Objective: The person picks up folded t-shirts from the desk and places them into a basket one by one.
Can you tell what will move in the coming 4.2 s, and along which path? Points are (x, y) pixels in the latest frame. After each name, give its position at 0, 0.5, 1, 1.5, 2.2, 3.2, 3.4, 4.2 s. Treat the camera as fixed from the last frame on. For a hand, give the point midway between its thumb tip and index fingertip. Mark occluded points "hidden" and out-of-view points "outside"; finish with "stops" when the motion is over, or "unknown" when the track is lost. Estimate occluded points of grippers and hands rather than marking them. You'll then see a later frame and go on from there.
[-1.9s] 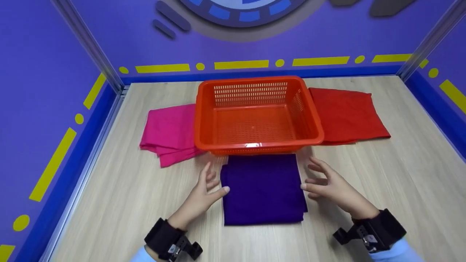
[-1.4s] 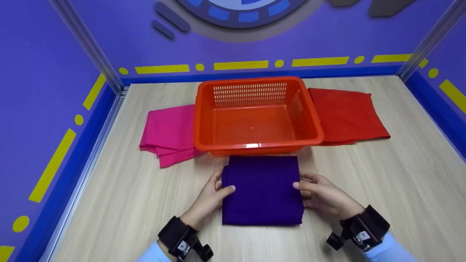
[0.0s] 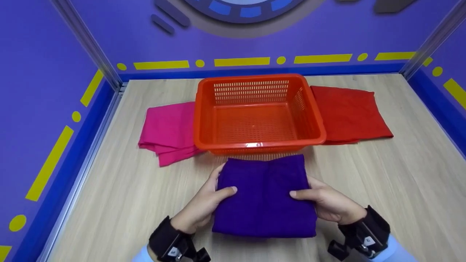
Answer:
folded purple t-shirt: (264, 196) (268, 171) (262, 122) (256, 108) (255, 121) stops
left hand: (235, 177) (230, 150) (222, 116) (225, 106) (228, 116) (230, 120) (230, 122) (232, 127)
right hand: (288, 187) (300, 163) (295, 118) (285, 104) (276, 117) (276, 120) stops

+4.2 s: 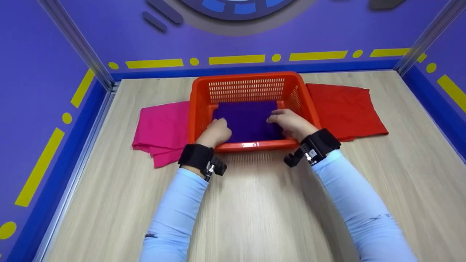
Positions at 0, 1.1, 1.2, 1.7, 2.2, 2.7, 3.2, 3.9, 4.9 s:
folded pink t-shirt: (165, 131) (165, 131) (165, 131) (165, 131) (165, 129) (163, 133) (162, 150) (160, 167) (176, 198)
left hand: (228, 126) (202, 114) (192, 113) (186, 122) (189, 130) (190, 135) (188, 149) (188, 164) (208, 194)
right hand: (272, 119) (311, 103) stops

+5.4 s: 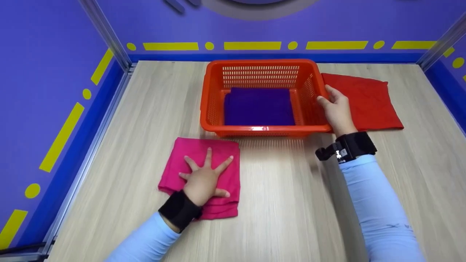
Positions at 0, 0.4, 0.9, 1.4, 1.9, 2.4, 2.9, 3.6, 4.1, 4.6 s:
folded pink t-shirt: (202, 176) (218, 177) (234, 178) (250, 176) (260, 175) (261, 176) (262, 177) stops
left hand: (233, 180) (249, 179) (265, 178) (282, 177) (291, 177) (288, 177) (256, 173) (233, 168) (224, 169) (237, 168)
right hand: (325, 93) (324, 93) (324, 93) (324, 93) (324, 93) (324, 93) (325, 93) (323, 122) (303, 163) (287, 170)

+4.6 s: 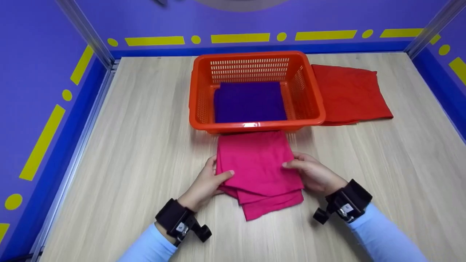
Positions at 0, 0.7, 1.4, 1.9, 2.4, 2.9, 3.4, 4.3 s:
folded pink t-shirt: (258, 172) (257, 173) (261, 179) (265, 164) (262, 136) (260, 102) (251, 86) (250, 94)
left hand: (230, 166) (233, 167) (232, 169) (229, 155) (226, 130) (223, 98) (219, 85) (229, 103)
right hand: (281, 165) (276, 172) (285, 174) (294, 162) (291, 137) (293, 102) (279, 86) (275, 94)

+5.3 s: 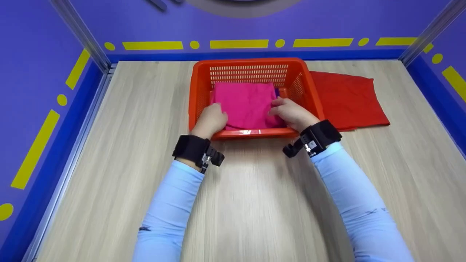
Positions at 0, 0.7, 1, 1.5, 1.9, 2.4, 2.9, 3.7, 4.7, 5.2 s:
folded red t-shirt: (346, 99) (346, 99) (346, 99) (346, 99) (346, 99) (346, 99) (346, 99) (348, 99) (365, 128) (367, 148)
left hand: (226, 112) (225, 101) (215, 93) (196, 98) stops
right hand: (271, 110) (269, 115) (270, 111) (272, 110) (272, 98) (315, 71) (325, 93) (326, 100) (340, 122) (343, 135)

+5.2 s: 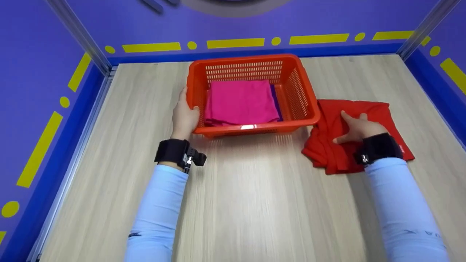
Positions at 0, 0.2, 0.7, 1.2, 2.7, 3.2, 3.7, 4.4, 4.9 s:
folded red t-shirt: (355, 135) (355, 140) (354, 152) (348, 163) (303, 179) (280, 179) (260, 179) (247, 179) (249, 181)
right hand: (339, 129) (342, 133) (341, 145) (335, 155) (292, 170) (270, 171) (250, 172) (237, 172) (239, 172)

